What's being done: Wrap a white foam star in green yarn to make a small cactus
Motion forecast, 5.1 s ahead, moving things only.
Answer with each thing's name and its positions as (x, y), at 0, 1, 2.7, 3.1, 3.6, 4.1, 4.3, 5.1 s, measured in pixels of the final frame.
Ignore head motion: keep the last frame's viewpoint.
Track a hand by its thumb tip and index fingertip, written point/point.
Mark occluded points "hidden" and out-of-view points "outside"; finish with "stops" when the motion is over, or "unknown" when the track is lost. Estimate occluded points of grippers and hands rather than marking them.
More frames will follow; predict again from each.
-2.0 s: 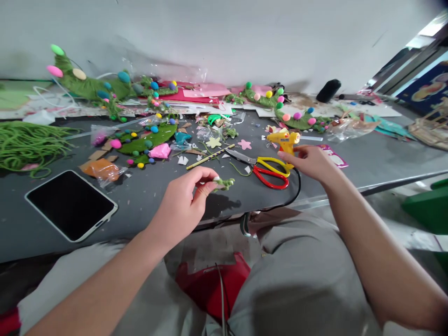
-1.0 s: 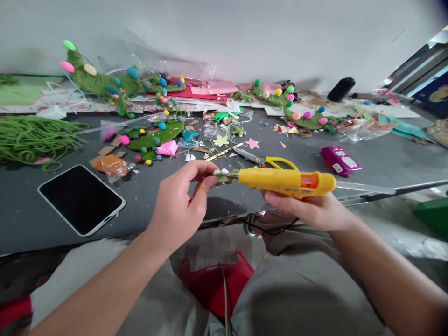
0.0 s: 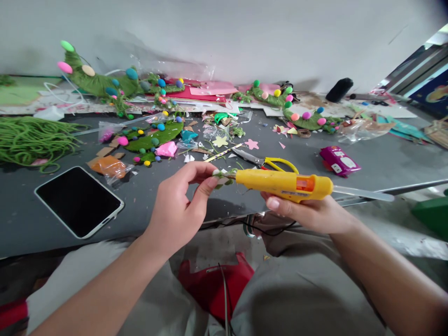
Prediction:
yellow hot glue gun: (288, 185) (287, 186) (300, 143) stops
white foam star wrapped in green yarn: (222, 177) (223, 178) (224, 177) (231, 184) (236, 191) (237, 190) (236, 192) (233, 195)
left hand: (217, 179)/(216, 175) (217, 179)/(215, 175) (212, 180)/(214, 175) (220, 187)/(221, 183) (224, 193)/(227, 188) (224, 193)/(227, 189) (222, 195)/(229, 192) (218, 197)/(230, 196)
right hand: (266, 205)/(252, 196) (266, 207)/(257, 201) (297, 156)/(307, 158) (249, 196)/(258, 177) (235, 203)/(233, 179) (238, 195)/(235, 179) (238, 197)/(235, 179) (238, 200)/(236, 178)

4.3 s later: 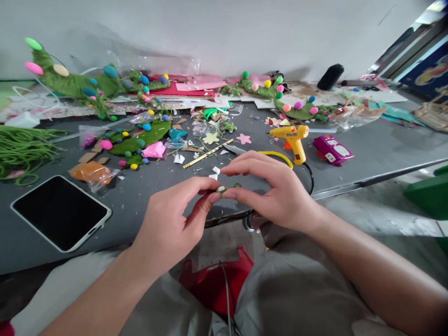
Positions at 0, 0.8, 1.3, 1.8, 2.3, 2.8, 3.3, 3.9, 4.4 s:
white foam star wrapped in green yarn: (225, 190) (223, 194) (222, 195) (222, 195) (222, 195) (227, 208) (232, 213) (222, 207) (187, 190)
left hand: (211, 195)/(219, 191) (208, 198)/(220, 196) (207, 200)/(220, 195) (208, 199)/(220, 195) (209, 199)/(220, 196) (216, 206)/(225, 205) (222, 206)/(227, 208) (218, 199)/(220, 200) (190, 194)/(187, 180)
right hand: (226, 196)/(222, 178) (227, 199)/(224, 176) (227, 200)/(226, 177) (227, 198)/(226, 176) (227, 198)/(226, 176) (231, 213)/(225, 189) (241, 183)/(245, 188) (227, 197)/(233, 199) (260, 132)/(267, 144)

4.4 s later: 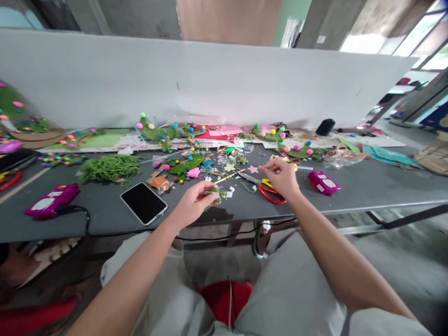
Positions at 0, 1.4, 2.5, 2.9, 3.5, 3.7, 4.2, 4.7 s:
left hand: (220, 194)/(217, 189) (213, 189)/(210, 181) (215, 192)/(213, 185) (215, 192)/(214, 185) (216, 192)/(214, 186) (215, 192)/(214, 185) (219, 192)/(216, 185) (222, 194)/(218, 187)
right hand: (259, 166)/(264, 173) (221, 189)/(217, 182) (223, 191)/(220, 190) (221, 193)/(217, 189) (222, 191)/(220, 188) (221, 192)/(219, 189) (244, 189)/(253, 192) (279, 177)/(288, 180)

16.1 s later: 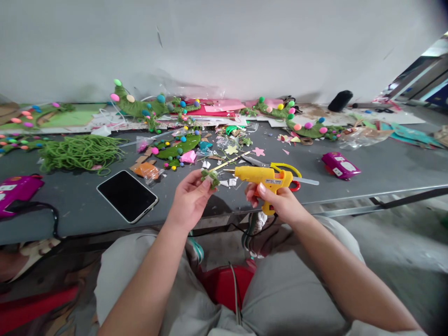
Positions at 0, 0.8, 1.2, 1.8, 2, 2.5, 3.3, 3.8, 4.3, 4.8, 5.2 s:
right hand: (257, 185)/(251, 196) (249, 188)/(246, 192) stops

